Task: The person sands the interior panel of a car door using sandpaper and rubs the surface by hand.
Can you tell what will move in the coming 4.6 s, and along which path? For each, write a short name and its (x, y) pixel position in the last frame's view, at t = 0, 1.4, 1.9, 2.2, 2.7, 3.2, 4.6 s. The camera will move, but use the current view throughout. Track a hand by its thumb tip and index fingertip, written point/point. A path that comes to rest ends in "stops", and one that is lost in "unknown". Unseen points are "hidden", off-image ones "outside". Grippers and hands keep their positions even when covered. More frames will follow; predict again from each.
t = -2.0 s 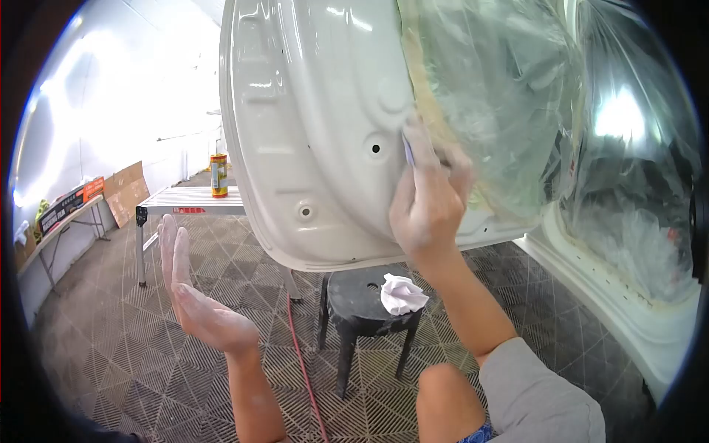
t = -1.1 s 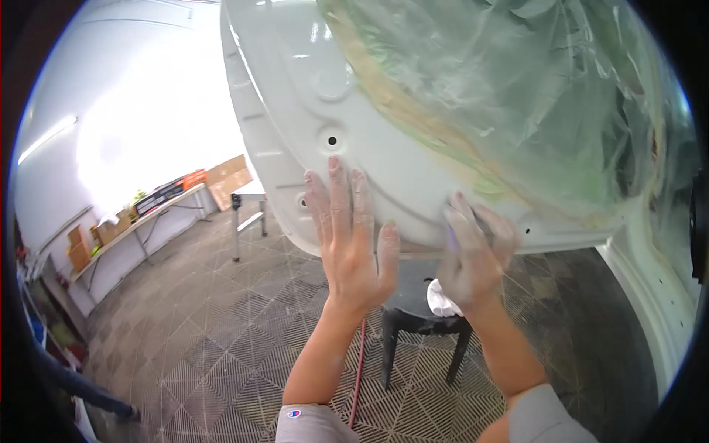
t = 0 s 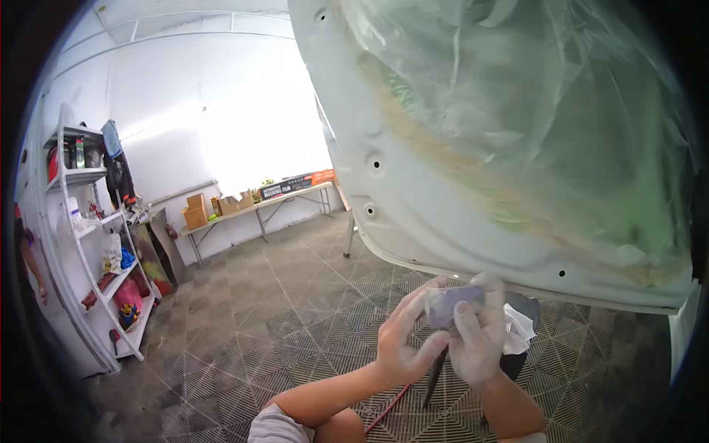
purple sandpaper piece: (454, 305) (386, 160) (379, 171) (368, 162) (371, 146) (368, 149) (370, 140)
left hand: (439, 327)/(438, 289) (403, 174)/(400, 145) (383, 177)/(392, 146) (372, 175)/(381, 146) (390, 158)/(393, 128) (378, 158)/(384, 127) (378, 160)/(388, 129)
right hand: (458, 307)/(473, 278) (479, 298)/(494, 292) (488, 293)/(500, 287) (476, 292)/(490, 286) stops

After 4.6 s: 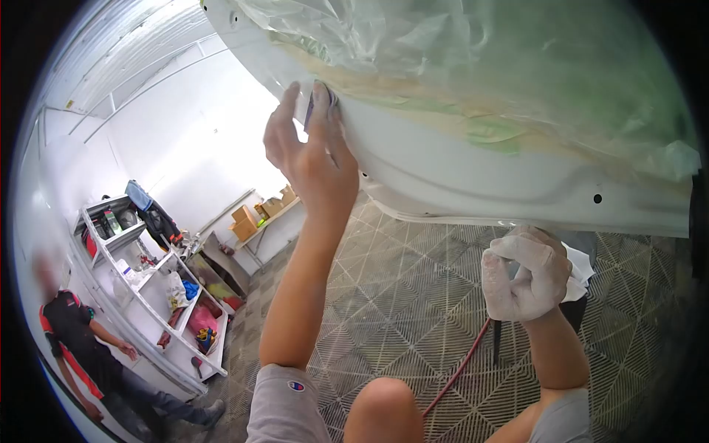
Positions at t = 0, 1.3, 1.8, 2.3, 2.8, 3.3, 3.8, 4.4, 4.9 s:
purple sandpaper piece: (316, 109) (369, 161) hidden hidden hidden (422, 219) (499, 280) (499, 282) (544, 247)
left hand: (336, 124)/(328, 89) (373, 169)/(375, 139) (373, 214)/(376, 179) (419, 244)/(416, 212) (412, 254)/(393, 229) (419, 232)/(410, 200) (484, 299)/(492, 263) (468, 200)/(432, 134) (506, 217)/(467, 157)
right hand: (490, 247)/(500, 241) (497, 277)/(506, 275) (505, 336)/(516, 345) (482, 345)/(492, 358) (480, 334)/(486, 338) (466, 294)/(471, 292) (474, 279)/(479, 258) (464, 296)/(477, 274) (508, 258)/(552, 211)

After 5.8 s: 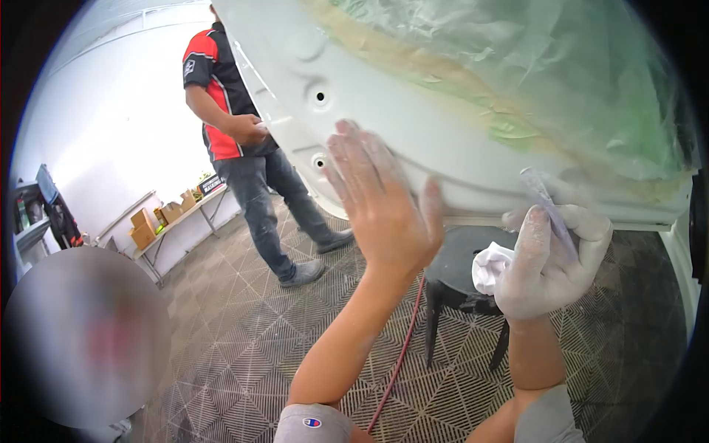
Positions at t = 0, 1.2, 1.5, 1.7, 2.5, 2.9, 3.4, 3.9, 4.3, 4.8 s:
purple sandpaper piece: (551, 216) (399, 191) (353, 140) (381, 178) (341, 122) (363, 140) (384, 176) (335, 131) (355, 147) (364, 147)
left hand: (430, 180)/(368, 131) (155, 243)/(157, 205) (189, 231)/(201, 200) (204, 229)/(211, 198) (205, 220)/(216, 193) (205, 216)/(217, 190) (205, 215)/(217, 189) (208, 212)/(223, 186) (200, 220)/(211, 194) (236, 188)/(264, 162)
right hand: (523, 217)/(555, 201) (410, 189)/(392, 180) (361, 146)/(344, 129) (387, 178)/(370, 160) (350, 147)/(338, 123) (374, 156)/(357, 134) (394, 182)/(377, 153) (347, 149)/(314, 119) (364, 170)/(342, 126) (378, 182)/(361, 129)

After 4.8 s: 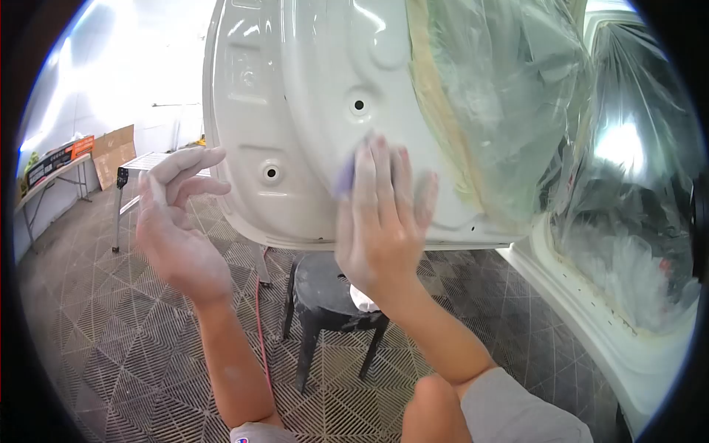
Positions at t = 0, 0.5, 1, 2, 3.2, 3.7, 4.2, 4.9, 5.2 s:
purple sandpaper piece: (354, 172) (396, 247) (438, 255) (464, 281) (353, 203) (307, 130) (295, 112) (302, 52) (275, 17)
left hand: (145, 182)/(197, 149) (185, 179)/(238, 144) (321, 191)/(316, 130) (404, 215)/(407, 168) (165, 216)/(153, 165) (138, 209)/(129, 157) (219, 217)/(215, 168) (217, 212)/(221, 162) (173, 198)/(188, 144)
right hand: (348, 210)/(375, 156) (397, 255)/(403, 226) (433, 255)/(432, 238) (457, 275)/(468, 264) (326, 255)/(360, 180) (305, 182)/(314, 107) (306, 180)/(294, 92) (274, 127)/(321, 20) (256, 89)/outside

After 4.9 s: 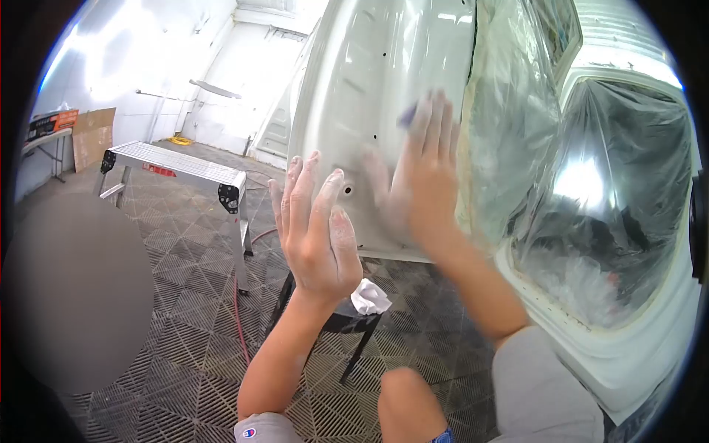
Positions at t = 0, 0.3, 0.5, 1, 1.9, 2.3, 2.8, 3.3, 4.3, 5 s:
purple sandpaper piece: (411, 114) (402, 81) (402, 166) (400, 108) (401, 166) (396, 163) (420, 252) (478, 256) (435, 266) (399, 63)
left hand: (339, 215)/(338, 176) (319, 198)/(324, 155) (307, 190)/(312, 146) (317, 173)/(316, 137) (338, 178)/(325, 137) (317, 163)/(307, 120) (416, 195)/(429, 154) (400, 182)/(428, 140) (342, 146)/(319, 102) (339, 197)/(304, 139)
right hand: (368, 157)/(434, 100) (365, 125)/(431, 69) (367, 196)/(423, 146) (369, 141)/(427, 96) (381, 196)/(422, 155) (386, 189)/(420, 148) (415, 262)/(429, 240) (477, 261)/(485, 245) (429, 271)/(439, 258) (373, 98)/(408, 57)

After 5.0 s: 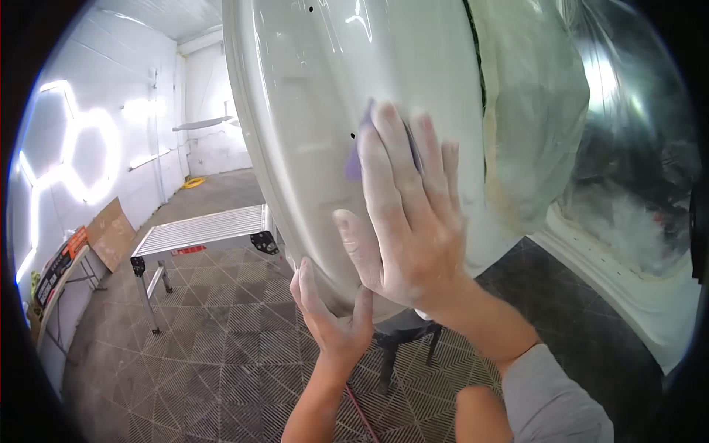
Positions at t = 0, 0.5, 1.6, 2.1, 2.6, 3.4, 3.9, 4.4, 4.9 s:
purple sandpaper piece: (366, 150) (411, 233) (402, 218) (389, 93) (415, 4) outside (378, 134) (367, 75) outside
left hand: (367, 288)/(305, 259) (355, 287)/(303, 257) (356, 284)/(297, 261) (362, 286)/(303, 261) (355, 283)/(299, 258) (350, 287)/(295, 265) (349, 292)/(299, 272) (357, 286)/(308, 263) (360, 287)/(314, 267)
right hand: (355, 218)/(376, 142) (388, 257)/(427, 210) (361, 264)/(425, 186) (335, 188)/(420, 80) (349, 78)/(450, 11) (335, 74)/outside (396, 189)/(419, 116) (383, 137)/(396, 49) outside

